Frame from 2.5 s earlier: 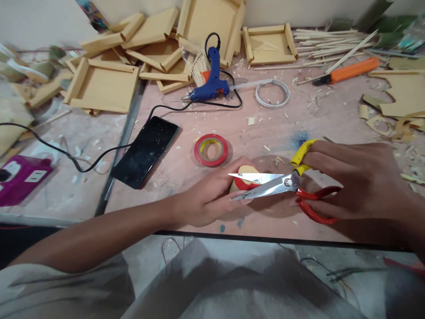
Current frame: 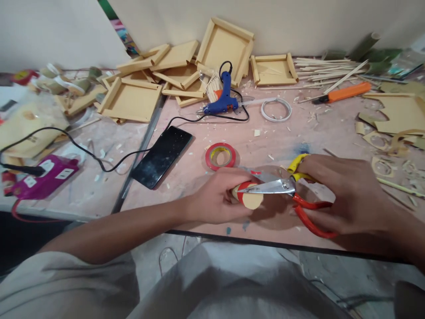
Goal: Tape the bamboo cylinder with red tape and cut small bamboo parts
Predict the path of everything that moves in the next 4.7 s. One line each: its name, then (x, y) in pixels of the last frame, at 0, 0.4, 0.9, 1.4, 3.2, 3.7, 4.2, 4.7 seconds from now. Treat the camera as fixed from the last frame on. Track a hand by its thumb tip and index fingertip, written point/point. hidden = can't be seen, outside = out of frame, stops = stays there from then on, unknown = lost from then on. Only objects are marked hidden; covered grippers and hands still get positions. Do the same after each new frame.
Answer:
bamboo cylinder with red tape band: (249, 195) (249, 198) (248, 206) (246, 210) hidden (235, 190) (244, 191) (246, 199)
scissors with red and yellow handles: (287, 186) (283, 192) (285, 198) (285, 200) (282, 210) (294, 187) (289, 185) (285, 195)
left hand: (269, 209)/(253, 204) (269, 216)/(273, 211) (270, 222)/(263, 214) (271, 231)/(246, 210) unknown
right hand: (297, 198)/(297, 185) (293, 204)/(301, 194) (293, 205)/(301, 197) (290, 206)/(305, 202) (290, 221)/(301, 212) (296, 198)/(307, 190) (293, 198)/(301, 185) (291, 205)/(302, 198)

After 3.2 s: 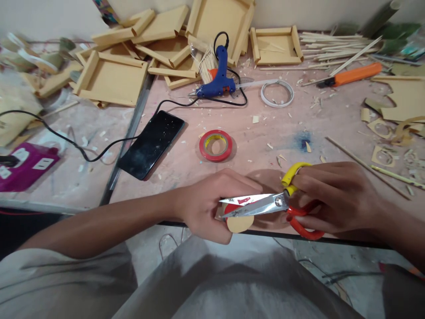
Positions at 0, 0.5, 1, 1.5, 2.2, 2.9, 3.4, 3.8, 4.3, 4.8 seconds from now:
bamboo cylinder with red tape band: hidden (231, 181) (240, 182) (242, 190) (240, 195) (237, 197) (237, 201) (238, 199) (239, 186) (228, 154)
scissors with red and yellow handles: (280, 201) (293, 178) (288, 175) (283, 186) (283, 187) (279, 192) (279, 193) (291, 179) (290, 178) (296, 135)
right hand: (287, 213)/(299, 203) (295, 189)/(307, 180) (292, 189)/(300, 176) (290, 196)/(302, 189) (290, 196)/(301, 187) (287, 201)/(295, 193) (287, 203)/(298, 197) (297, 191)/(306, 182) (294, 189)/(304, 184) (301, 157)/(309, 155)

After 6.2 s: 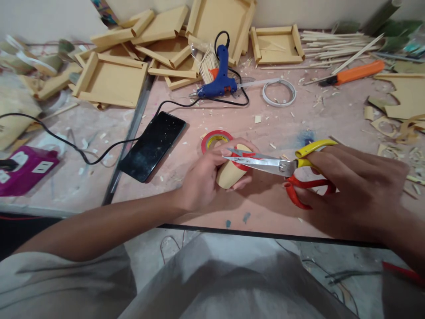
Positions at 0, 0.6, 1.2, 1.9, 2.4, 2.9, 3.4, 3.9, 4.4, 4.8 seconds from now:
bamboo cylinder with red tape band: (234, 167) (236, 170) (239, 170) (240, 173) (240, 173) (239, 172) (239, 162) (222, 153) (213, 147) (229, 169)
scissors with red and yellow handles: (284, 167) (290, 167) (287, 167) (288, 164) (287, 165) (290, 162) (308, 140) (301, 145) (284, 164) (277, 173)
left hand: (241, 157)/(256, 162) (244, 149)/(259, 161) (247, 149)/(261, 162) (247, 151)/(262, 160) (248, 152)/(262, 162) (245, 153)/(258, 159) (242, 146)/(256, 155) (253, 153)/(236, 157) (248, 148)/(234, 151) (250, 169)/(245, 168)
right hand: (294, 181)/(305, 170) (286, 184)/(307, 164) (293, 182)/(309, 165) (291, 182)/(309, 160) (292, 182)/(310, 159) (293, 176)/(313, 159) (302, 164)/(314, 144) (303, 162)/(313, 144) (297, 169)/(302, 153) (298, 175)/(297, 160)

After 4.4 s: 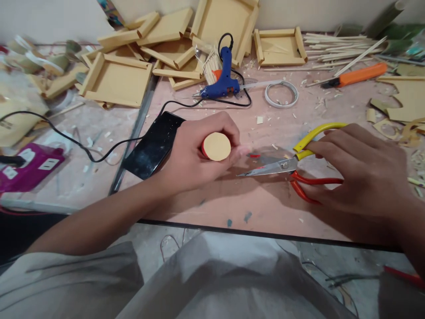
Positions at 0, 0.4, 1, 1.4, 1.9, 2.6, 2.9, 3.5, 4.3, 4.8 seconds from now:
bamboo cylinder with red tape band: (216, 147) (231, 169) (234, 174) (204, 146) (236, 178) (237, 172) (235, 168) (224, 149) (254, 165) (275, 146)
scissors with red and yellow handles: (286, 165) (278, 174) (275, 181) (277, 178) (288, 160) (281, 165) (279, 166) (350, 106) (356, 105) (356, 105)
left hand: (251, 149)/(237, 151) (252, 170)/(247, 168) (249, 176)/(241, 178) (234, 136)/(233, 141) (251, 169)/(251, 167) (257, 168)/(259, 167) (252, 164)/(254, 167) (259, 151)/(240, 158) (260, 154)/(257, 154) (251, 137)/(241, 147)
right hand: (299, 169)/(303, 154) (299, 176)/(299, 161) (302, 184)/(294, 173) (299, 181)/(295, 170) (297, 172)/(310, 145) (307, 172)/(305, 149) (307, 173)/(303, 154) (341, 126)/(371, 123) (253, 179)/(247, 145) (262, 170)/(272, 138)

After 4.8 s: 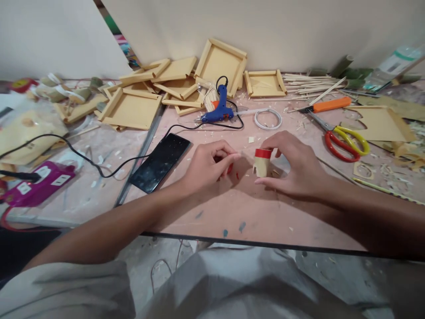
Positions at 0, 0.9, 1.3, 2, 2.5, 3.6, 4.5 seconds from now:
bamboo cylinder with red tape band: (262, 162) (261, 177) (263, 181) (265, 186) (264, 186) (250, 178) (250, 175)
roll of red tape: (218, 160) (218, 160) (205, 139) (206, 144) stops
left hand: (242, 155)/(235, 163) (247, 159)/(244, 162) (233, 137)/(226, 150) (247, 164)/(237, 171) (268, 204)/(257, 176) (265, 186)/(250, 171) (263, 197)/(246, 169)
right hand: (253, 182)/(259, 156) (250, 190)/(254, 166) (254, 196)/(258, 174) (254, 201)/(259, 177) (250, 204)/(259, 172) (257, 178)/(250, 168) (312, 119)/(308, 118)

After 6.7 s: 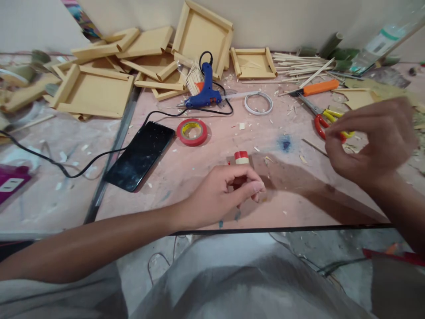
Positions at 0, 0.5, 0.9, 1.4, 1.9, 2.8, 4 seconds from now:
small bamboo sliver: (303, 159) (303, 159) (305, 159) (303, 159) (307, 157) (246, 170) (242, 161)
left hand: (267, 187)/(261, 200) (262, 210)/(255, 213) (262, 209)/(256, 211) (260, 207)/(254, 210) (261, 205)/(257, 209) (246, 175)/(251, 179) (246, 166)/(242, 171)
right hand: (316, 142)/(323, 144) (302, 160)/(304, 158) (303, 158)/(305, 160) (300, 160)/(303, 162) (304, 157)/(305, 159) (245, 178)/(247, 160) (244, 163)/(251, 172)

